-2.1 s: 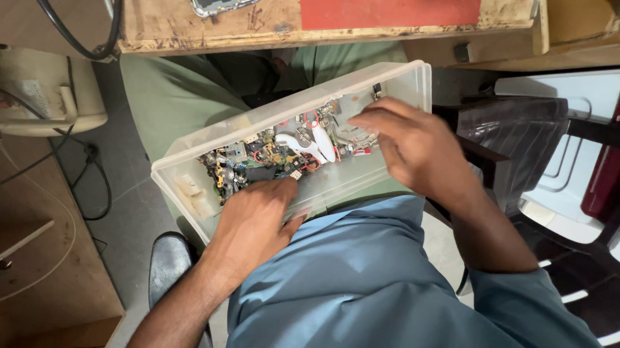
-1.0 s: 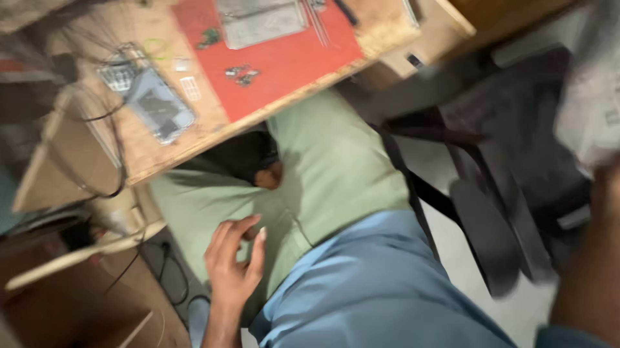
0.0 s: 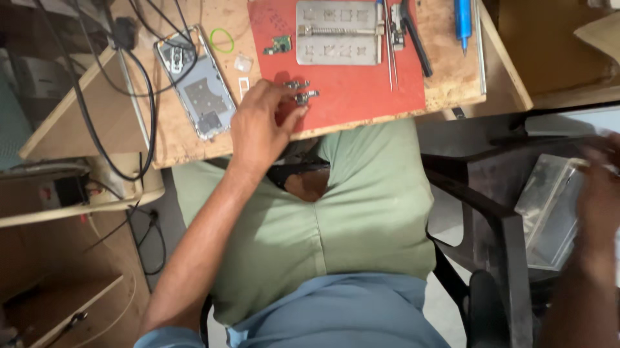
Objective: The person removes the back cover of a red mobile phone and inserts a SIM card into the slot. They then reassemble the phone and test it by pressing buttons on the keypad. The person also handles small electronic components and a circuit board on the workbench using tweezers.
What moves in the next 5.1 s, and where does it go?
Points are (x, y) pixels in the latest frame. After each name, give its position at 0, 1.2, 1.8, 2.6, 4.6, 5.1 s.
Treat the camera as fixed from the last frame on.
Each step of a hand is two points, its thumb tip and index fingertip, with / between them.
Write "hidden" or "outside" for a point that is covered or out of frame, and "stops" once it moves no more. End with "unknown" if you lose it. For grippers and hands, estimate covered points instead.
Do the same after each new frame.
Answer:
metal tweezers: (391, 50) (432, 69) (387, 117) (363, 44) (331, 36) (331, 36)
small dark circuit board: (305, 97) (317, 115) (314, 116) (315, 110) (294, 89) (294, 89)
metal circuit board holder: (338, 32) (338, 32) (338, 32) (345, 43) (309, 58) (309, 58)
left hand: (303, 110)/(292, 94) (307, 123)/(307, 98) (324, 125)/(305, 99) (313, 130)/(307, 94) outside outside
right hand: (564, 135)/(569, 126) (419, 86)/(414, 76) (363, 115)/(365, 108) (355, 49)/(349, 37) (161, 233)/(119, 219) outside

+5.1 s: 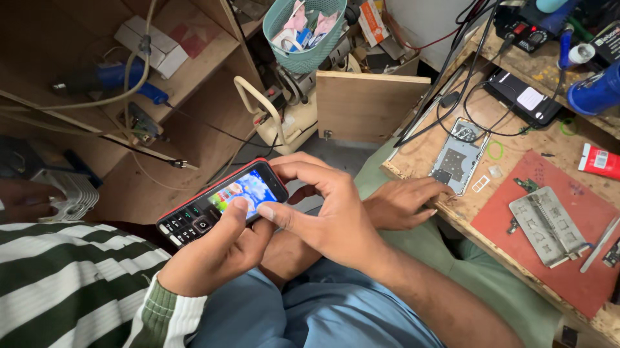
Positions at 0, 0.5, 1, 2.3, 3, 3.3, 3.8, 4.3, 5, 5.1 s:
red keypad mobile phone: (223, 205) (248, 200) (399, 160) (415, 146) (424, 158) (408, 142) (408, 145) (405, 139) (429, 155) (433, 158)
black phone battery: hidden hidden hidden (404, 159) (414, 169) (465, 178) (495, 171) (493, 223) (442, 209) (439, 209)
left hand: (247, 201)/(242, 188) (234, 203)/(226, 187) (369, 112)/(389, 125) (387, 132)/(420, 148) (401, 146)/(422, 153) (386, 129)/(422, 130) (386, 131)/(424, 129) (383, 128)/(420, 120) (406, 150)/(443, 140) (408, 152)/(447, 147)
right hand: (265, 212)/(261, 178) (288, 193)/(282, 175) (429, 137)/(419, 121) (393, 192)/(431, 153) (402, 186)/(438, 172) (459, 177)/(502, 171) (510, 168)/(516, 149) (537, 201)/(465, 156) (418, 188)/(428, 183) (416, 187)/(426, 182)

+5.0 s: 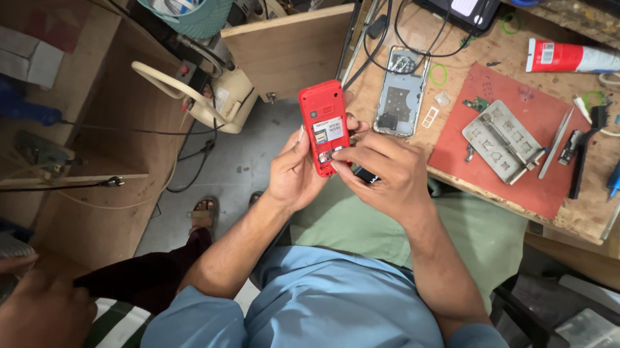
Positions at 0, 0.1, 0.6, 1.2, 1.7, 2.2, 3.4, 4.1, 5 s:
red keypad mobile phone: (325, 128) (330, 129) (334, 132) (338, 134) (337, 134) (335, 133) (345, 146) stops
black phone battery: (365, 174) (363, 176) (373, 171) (366, 180) (367, 179) hidden (402, 165) (390, 163) (385, 165)
left hand: (301, 131)/(342, 100) (305, 131)/(348, 106) (309, 132)/(349, 112) (315, 136)/(355, 116) (314, 134)/(353, 117) (314, 135)/(353, 112) (345, 155)/(328, 139) (350, 152)/(343, 143) (351, 147)/(340, 145)
right hand: (336, 161)/(341, 154) (333, 161)/(339, 154) (336, 164)/(343, 143) (340, 171)/(337, 163) (345, 170)/(339, 161) (340, 169)/(342, 162) (374, 138)/(377, 111) (368, 144)/(368, 112) (363, 142)/(365, 114)

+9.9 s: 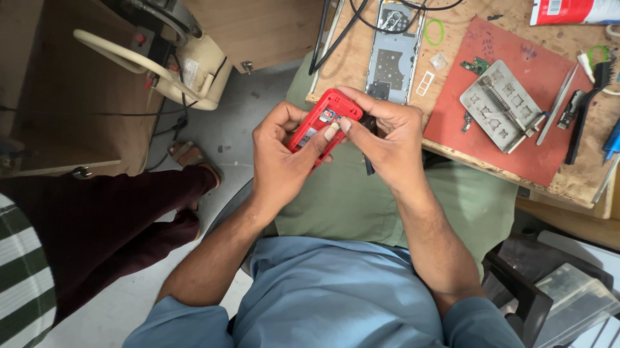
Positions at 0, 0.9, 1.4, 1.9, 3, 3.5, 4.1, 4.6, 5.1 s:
left hand: (331, 128)/(319, 125) (331, 127)/(318, 127) (331, 126)/(318, 129) (331, 127)/(315, 131) (329, 129)/(319, 125) (325, 125)/(320, 124) (322, 127)/(324, 122) (308, 123)/(328, 118) (328, 128)/(326, 120)
right hand: (344, 119)/(342, 87) (339, 124)/(341, 90) (341, 123)/(340, 91) (343, 124)/(341, 91) (343, 122)/(343, 87) (342, 121)/(342, 91) (342, 117)/(340, 106) stops

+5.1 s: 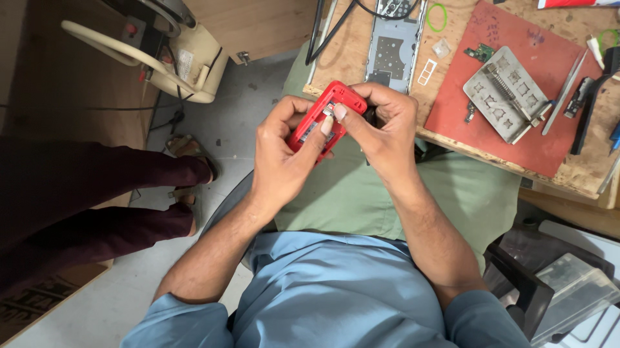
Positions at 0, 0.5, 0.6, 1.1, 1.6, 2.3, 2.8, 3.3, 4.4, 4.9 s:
black phone battery: (370, 130) (371, 131) (371, 131) (371, 130) (372, 130) (370, 132) (371, 131) (370, 132) (383, 131) (367, 139)

